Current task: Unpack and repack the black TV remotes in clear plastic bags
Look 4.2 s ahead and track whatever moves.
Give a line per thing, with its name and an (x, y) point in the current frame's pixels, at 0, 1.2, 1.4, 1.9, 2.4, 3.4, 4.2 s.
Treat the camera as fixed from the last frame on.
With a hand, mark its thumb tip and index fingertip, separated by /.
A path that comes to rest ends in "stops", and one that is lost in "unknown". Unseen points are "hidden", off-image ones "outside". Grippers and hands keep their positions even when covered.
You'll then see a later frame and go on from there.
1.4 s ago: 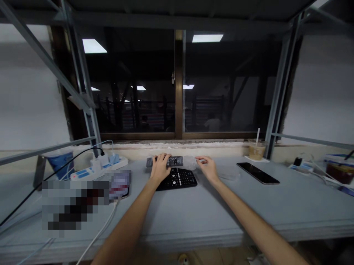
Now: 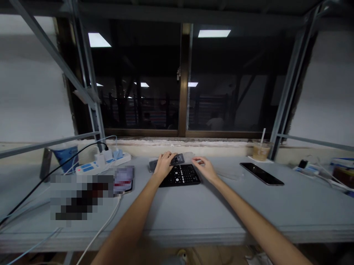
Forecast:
black TV remote: (167, 162) (173, 163) (173, 164) (175, 163) (174, 162) (205, 157) (190, 172)
clear plastic bag: (173, 161) (177, 163) (177, 164) (179, 162) (178, 162) (175, 159) (175, 153)
left hand: (172, 164)/(177, 155) (177, 166)/(184, 157) (177, 167)/(184, 158) (179, 165)/(186, 156) (180, 167)/(187, 157) (171, 155)/(171, 155) (175, 157)/(172, 157)
right hand: (193, 161)/(192, 160) (197, 158)/(194, 164) (193, 163)/(194, 167) (194, 159)/(192, 164) (194, 161)/(191, 161) (221, 153)/(215, 156) (201, 156)/(197, 157)

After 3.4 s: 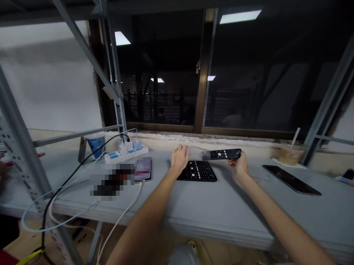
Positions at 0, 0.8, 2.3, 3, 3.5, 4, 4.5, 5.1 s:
black TV remote: (222, 155) (206, 168) (196, 165) (193, 164) (193, 164) (193, 164) (192, 163) (187, 157)
black TV remote: (197, 178) (197, 178) (197, 178) (197, 178) (197, 178) (197, 178) (196, 179) (188, 169)
black TV remote: (197, 172) (197, 172) (197, 172) (197, 172) (197, 172) (197, 172) (195, 172) (187, 164)
black TV remote: (196, 164) (196, 164) (196, 164) (196, 164) (196, 164) (196, 164) (193, 166) (187, 160)
clear plastic bag: (191, 154) (192, 149) (204, 155) (209, 156) (204, 155) (208, 153) (223, 155) (219, 157)
left hand: (187, 150)/(187, 150) (191, 152)/(188, 152) (204, 162)/(202, 156) (203, 158)/(202, 160) (203, 159)/(202, 162) (207, 156)/(205, 155) (218, 197)/(206, 168) unknown
right hand: (241, 152)/(234, 154) (219, 153)/(214, 153) (206, 164)/(208, 166) (214, 157)/(220, 151) (205, 163)/(203, 155) (213, 158)/(209, 156) (230, 156)/(227, 157) (226, 159)/(223, 158)

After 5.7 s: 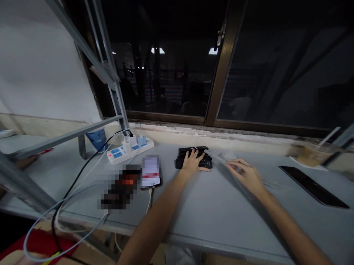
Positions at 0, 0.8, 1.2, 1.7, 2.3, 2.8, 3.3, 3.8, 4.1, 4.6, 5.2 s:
black TV remote: (193, 149) (183, 146) stops
black TV remote: (194, 166) (197, 167) (199, 166) (200, 167) (187, 162) (187, 164) (187, 164) (188, 162) (202, 167) (215, 170) (221, 176)
black TV remote: (193, 160) (196, 161) (196, 160) (196, 160) (185, 156) stops
black TV remote: (192, 155) (194, 155) (194, 154) (194, 154) (183, 151) stops
clear plastic bag: (230, 165) (244, 162) (243, 165) (244, 164) (240, 164) (246, 168) stops
clear plastic bag: hidden hidden hidden hidden hidden (214, 175) (205, 181) (204, 182) (207, 186) (209, 187) (197, 164)
left hand: (210, 171)/(205, 153) (207, 171)/(207, 160) (210, 169)/(213, 162) (217, 176)/(207, 150) (204, 166)/(191, 147) (230, 184)/(233, 160) (226, 197)/(224, 182) (217, 192)/(218, 194) (230, 204)/(225, 192) (226, 200)/(223, 197) (209, 164)/(208, 166)
right hand: (229, 167)/(227, 165) (249, 161)/(244, 158) (244, 168)/(242, 168) (243, 165)/(241, 163) (246, 168)/(241, 164) (222, 173)/(218, 171) (223, 166)/(218, 161) (203, 167)/(195, 161) (215, 172)/(209, 169) (225, 177)/(219, 167) (226, 181)/(219, 173)

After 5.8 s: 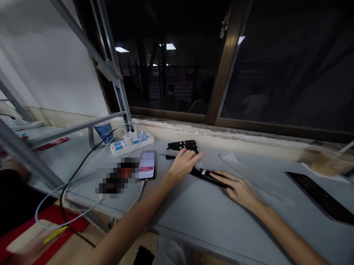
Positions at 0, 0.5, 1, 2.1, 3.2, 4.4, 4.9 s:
black TV remote: (209, 177) (224, 159) (227, 157) (242, 165) (207, 179) (215, 167) (209, 167)
clear plastic bag: (180, 158) (183, 159) (194, 164) (192, 162) (184, 176) (202, 167) (209, 167)
left hand: (194, 160)/(203, 153) (190, 156)/(195, 156) (197, 167)/(203, 171) (199, 166)/(203, 160) (208, 183)/(206, 175) (205, 175)/(204, 163) (202, 171)/(205, 161)
right hand: (231, 187)/(210, 174) (243, 175)/(228, 161) (249, 173)/(230, 164) (260, 160)/(255, 158) (231, 174)/(216, 173) (238, 163)/(232, 159) (230, 169)/(222, 160)

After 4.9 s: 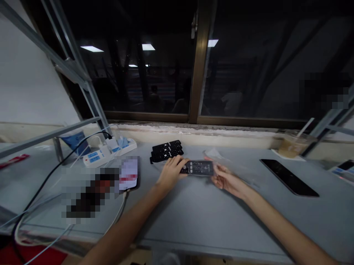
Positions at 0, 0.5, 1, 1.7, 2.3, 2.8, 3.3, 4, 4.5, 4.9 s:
black TV remote: (191, 168) (188, 173) (183, 172) stops
black TV remote: (166, 156) (166, 156) (166, 156) (167, 155) (167, 156) (168, 152) (204, 166) (225, 158) (226, 162) (226, 157)
clear plastic bag: (226, 163) (226, 163) (226, 160) (216, 157) (202, 183) (199, 187) (210, 188) (207, 187) (199, 180) (182, 166)
left hand: (187, 172)/(189, 161) (189, 179)/(195, 165) (189, 178)/(189, 167) (168, 161)/(167, 153) (165, 163)/(162, 154) (167, 156)/(165, 147) (198, 175)/(202, 167) (239, 216)/(233, 189) (222, 188)/(222, 187) (190, 150)/(192, 148)
right hand: (212, 166)/(205, 158) (205, 171)/(201, 166) (225, 163)/(222, 157) (229, 163)/(221, 163) (215, 192)/(208, 193) (215, 179)/(211, 184) (228, 164)/(223, 156) (244, 155)/(236, 155) (241, 160)/(238, 163) (237, 159)/(233, 163)

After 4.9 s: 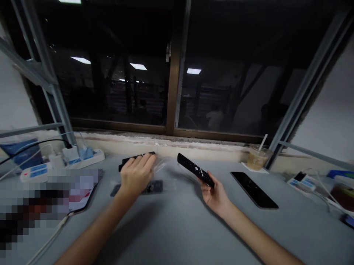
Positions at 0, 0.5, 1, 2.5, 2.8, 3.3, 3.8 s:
black TV remote: (196, 170) (194, 166) (187, 172) (191, 175) (192, 174) (201, 164) (199, 167)
clear plastic bag: (144, 180) (145, 183) (154, 188) (152, 180) stops
left hand: (154, 162)/(157, 159) (163, 178)/(165, 179) (175, 189)/(179, 183) (163, 182)/(171, 181) (162, 181)/(168, 180) (169, 183)/(172, 181) (163, 180)/(167, 181)
right hand: (206, 172)/(202, 176) (208, 168)/(203, 167) (199, 177)/(195, 170) (198, 181)/(194, 171) (197, 185)/(193, 177) (213, 179)/(203, 175) (209, 179)/(202, 176)

